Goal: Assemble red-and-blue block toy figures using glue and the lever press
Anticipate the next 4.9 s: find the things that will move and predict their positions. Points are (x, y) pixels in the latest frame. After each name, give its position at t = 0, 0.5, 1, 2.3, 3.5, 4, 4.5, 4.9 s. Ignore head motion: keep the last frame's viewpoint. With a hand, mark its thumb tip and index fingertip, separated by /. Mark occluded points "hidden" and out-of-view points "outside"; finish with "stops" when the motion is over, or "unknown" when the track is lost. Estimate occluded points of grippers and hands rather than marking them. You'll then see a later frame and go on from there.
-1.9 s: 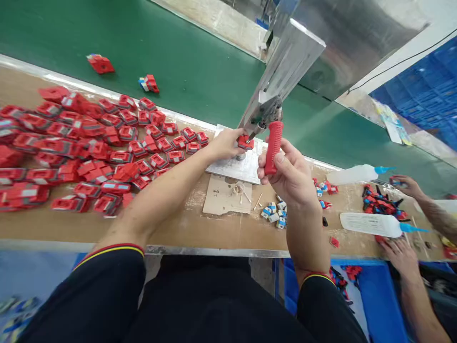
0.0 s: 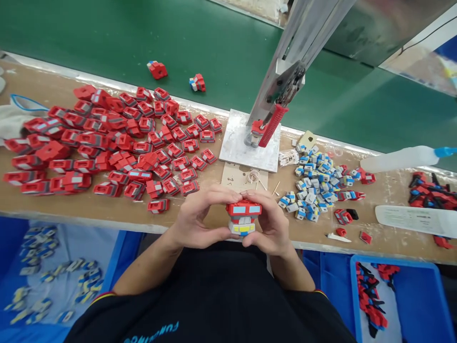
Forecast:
red-and-blue toy figure: (243, 217) (241, 223) (241, 223) (241, 225) (268, 235) (265, 230) (258, 228) (241, 184)
left hand: (239, 237)/(244, 199) (241, 249)/(241, 204) (242, 249)/(243, 203) (242, 249)/(243, 205) (266, 235)/(286, 216) (273, 232)/(281, 208) (272, 256)/(263, 199) (243, 198)/(246, 174)
right hand: (237, 245)/(244, 194) (240, 252)/(242, 204) (240, 251)/(242, 206) (238, 253)/(242, 205) (406, 172)/(392, 153) unknown

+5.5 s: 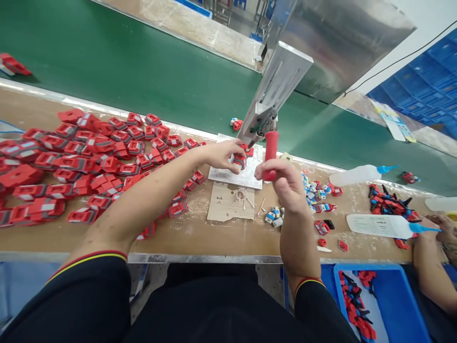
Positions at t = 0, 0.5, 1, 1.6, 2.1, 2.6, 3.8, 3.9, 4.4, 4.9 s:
red press lever handle: (271, 155) (316, 46) (316, 46) (316, 46) (301, 107) (266, 157) (256, 150) stops
red-and-blue toy figure: (247, 152) (247, 152) (276, 165) (293, 143) stops
red-and-blue toy figure: (239, 160) (227, 175) (241, 167) (242, 146) (246, 148) (244, 150) stops
red toy body block: hidden hidden hidden hidden hidden hidden (196, 156) (196, 156) (194, 146) (222, 182)
left hand: (239, 174)/(243, 163) (221, 187)/(227, 175) (228, 176)/(237, 160) (239, 157)/(240, 139) (241, 160)/(245, 145) (243, 160)/(247, 145) (194, 161)/(194, 158) (195, 162)/(196, 159) (199, 157)/(194, 148) (228, 190)/(220, 177)
right hand: (271, 175)/(253, 163) (266, 148)/(274, 123) (275, 170)/(274, 162) (286, 117)/(283, 107) (275, 117)/(290, 72) (263, 151)/(264, 130) (241, 207)/(239, 201) (239, 203)/(237, 203) (238, 199)/(233, 204) (244, 190)/(241, 192)

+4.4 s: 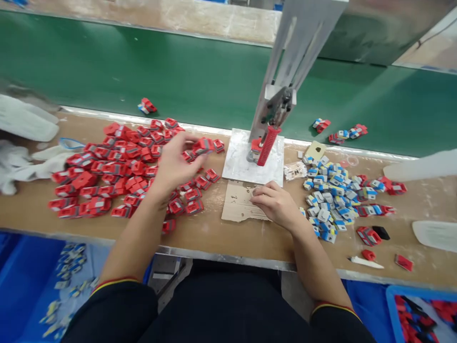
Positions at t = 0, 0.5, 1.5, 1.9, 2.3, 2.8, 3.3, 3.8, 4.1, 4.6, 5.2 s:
red toy body block: (203, 146) (233, 182) (246, 198) (244, 199) (242, 195) (239, 193) (244, 195) (243, 195) (242, 195) (240, 195) (232, 184)
cotton swab: hidden (256, 187) (256, 193) (259, 193) (274, 191) (263, 191) (254, 196) (253, 197) (256, 196) (269, 191) hidden
left hand: (208, 156)/(203, 147) (239, 190)/(231, 176) (251, 206)/(251, 191) (250, 204)/(250, 191) (247, 201)/(248, 189) (242, 197)/(245, 187) (246, 201)/(250, 191) (245, 201)/(250, 190) (246, 200)/(249, 190) (244, 199)/(248, 189) (236, 190)/(226, 178)
right hand: (253, 200)/(248, 205) (260, 190)/(256, 192) (262, 192)/(267, 196) (265, 193)/(269, 196) (276, 190)/(283, 195) (263, 190)/(264, 195) (261, 194)/(268, 199) (257, 195)/(264, 200) (261, 195)/(266, 198) (275, 191)/(281, 196) (317, 188)/(315, 183)

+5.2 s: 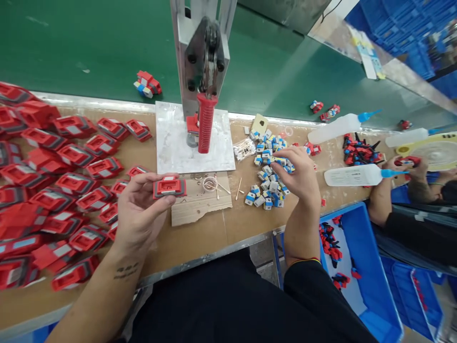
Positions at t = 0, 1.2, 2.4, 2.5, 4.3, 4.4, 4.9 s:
red press lever handle: (206, 123) (206, 123) (206, 123) (206, 123) (207, 128) (220, 133) hidden
red toy body block: (169, 187) (182, 203) (178, 214) (170, 207) (190, 145) (193, 145) (182, 160)
blue-and-white toy block: hidden (228, 194) (195, 207) (188, 212) (192, 158) (194, 157) (177, 173)
left hand: (176, 195)/(158, 179) (175, 207)/(188, 184) (189, 223)/(174, 204) (177, 226)/(165, 193) (192, 166)/(201, 148) (192, 165)/(200, 146) (176, 186)/(187, 158)
right hand: (266, 165)/(264, 160) (218, 218)/(224, 181) (182, 215)/(190, 204) (181, 222)/(187, 209) (204, 177)/(184, 160) (233, 196)/(193, 156) unknown

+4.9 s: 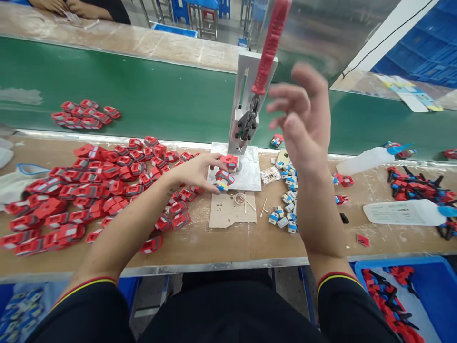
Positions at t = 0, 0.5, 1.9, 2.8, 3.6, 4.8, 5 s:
red press lever handle: (271, 45) (271, 45) (271, 45) (255, 152) (253, 154) (251, 158) (251, 158)
red-and-blue toy figure: (230, 163) (245, 180) (323, 138) stops
red toy body block: (225, 176) (241, 199) (228, 152) (237, 154) stops
blue-and-white toy block: (221, 185) (231, 209) hidden hidden hidden hidden hidden
left hand: (219, 193)/(228, 176) (231, 223)/(242, 200) (235, 165)/(228, 149) (238, 164)/(240, 150) stops
right hand: (282, 121)/(281, 73) (248, 192)/(256, 174) (273, 134)/(273, 111) (248, 150)/(245, 125) (252, 165)/(255, 128) (256, 172)/(256, 131) (249, 172)/(252, 135)

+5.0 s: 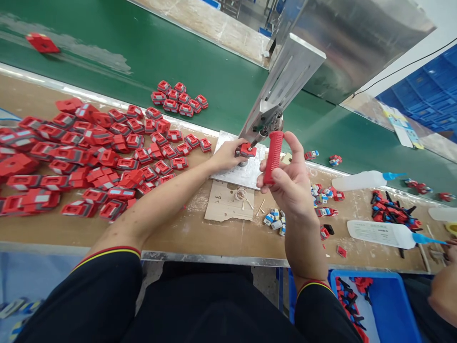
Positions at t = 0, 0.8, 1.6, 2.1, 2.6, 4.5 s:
red press lever handle: (273, 157) (257, 153) stops
bunch of red toy body blocks: (174, 99) (174, 99) (198, 106) (187, 97) (190, 125) (191, 141)
left hand: (245, 160)/(251, 149) (231, 159)/(240, 139) (196, 130)/(204, 126) (192, 124)/(194, 119) (196, 132)/(191, 135) (200, 153)/(205, 147)
right hand: (271, 172)/(276, 134) (275, 172)/(281, 157) (269, 179)/(265, 179) stops

